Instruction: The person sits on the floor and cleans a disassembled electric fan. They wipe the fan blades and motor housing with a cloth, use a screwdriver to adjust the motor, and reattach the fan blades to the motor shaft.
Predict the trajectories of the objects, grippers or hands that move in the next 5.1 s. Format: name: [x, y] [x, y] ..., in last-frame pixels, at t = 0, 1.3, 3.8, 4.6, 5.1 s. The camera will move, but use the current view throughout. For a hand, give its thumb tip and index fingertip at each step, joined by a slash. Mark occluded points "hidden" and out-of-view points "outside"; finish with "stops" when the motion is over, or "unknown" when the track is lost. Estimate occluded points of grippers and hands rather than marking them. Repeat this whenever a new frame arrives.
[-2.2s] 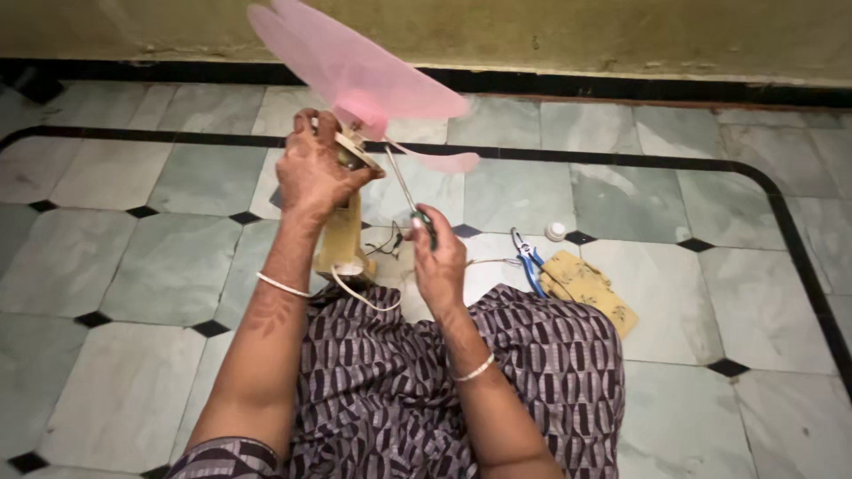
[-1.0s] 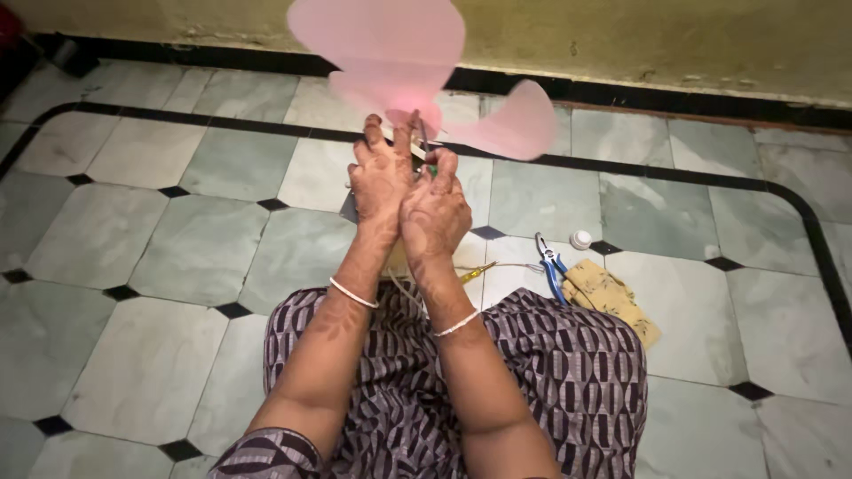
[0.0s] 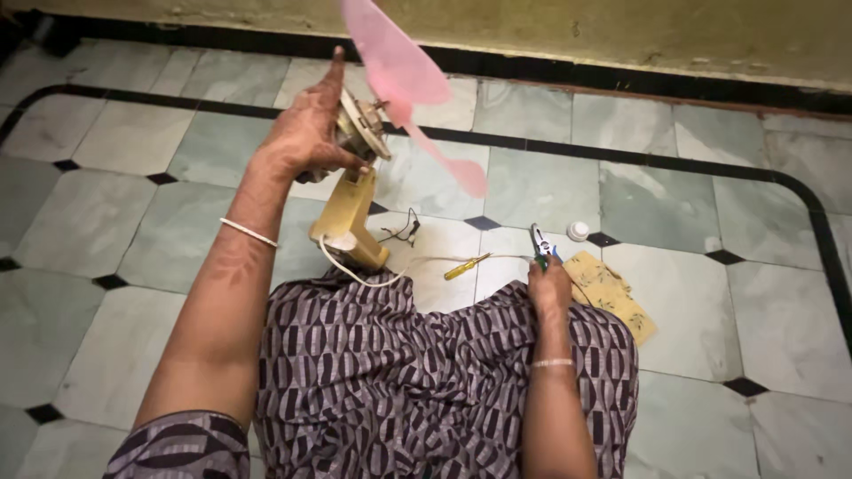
table fan with pink blades and yellow stand: [362, 129] [340, 146] hidden [391, 218] [373, 238]
green-handled screwdriver: [541, 255] [521, 250] outside [567, 324] [543, 289]
left hand: [357, 169]/[329, 48] [345, 148]/[327, 84] unknown
right hand: [531, 260]/[542, 255] [522, 255]/[535, 250] outside [605, 327]/[592, 324] [589, 293]/[574, 291]

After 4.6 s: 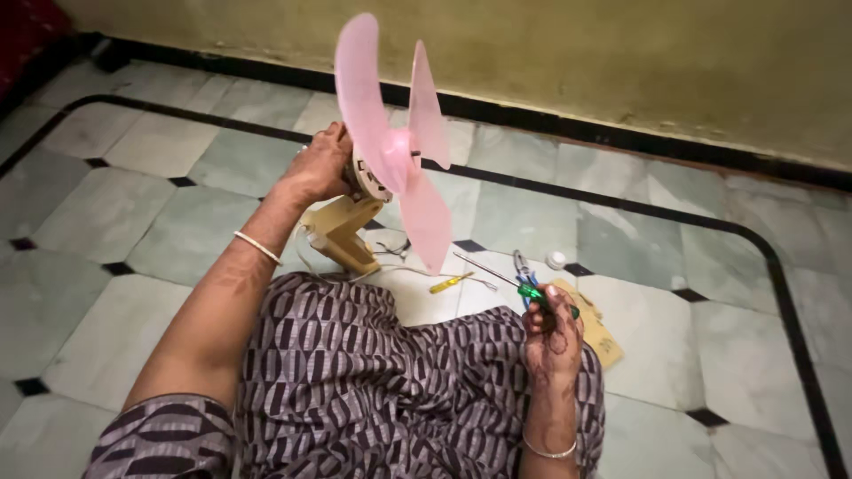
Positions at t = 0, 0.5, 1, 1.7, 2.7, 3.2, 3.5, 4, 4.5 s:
table fan with pink blades and yellow stand: [374, 170] [351, 175] [362, 174] [360, 162] [372, 138] [436, 185] [436, 178] [436, 168] [436, 159]
green-handled screwdriver: [522, 287] [498, 241] [530, 256] [470, 283] [515, 293] [733, 423] [758, 475] outside [707, 419]
left hand: [354, 195]/[366, 133] [358, 195]/[360, 145] [359, 203]/[357, 146] [356, 193]/[341, 115] [375, 174]/[351, 89] [544, 230]/[563, 140] [666, 353]/[729, 267] [633, 345]/[691, 262] [441, 204]/[440, 124]
right hand: [556, 293]/[545, 290] [537, 246]/[525, 246] [567, 264]/[557, 261] [480, 290]/[480, 281] [520, 306]/[524, 294] [728, 450]/[745, 434] outside outside [709, 442]/[710, 427]

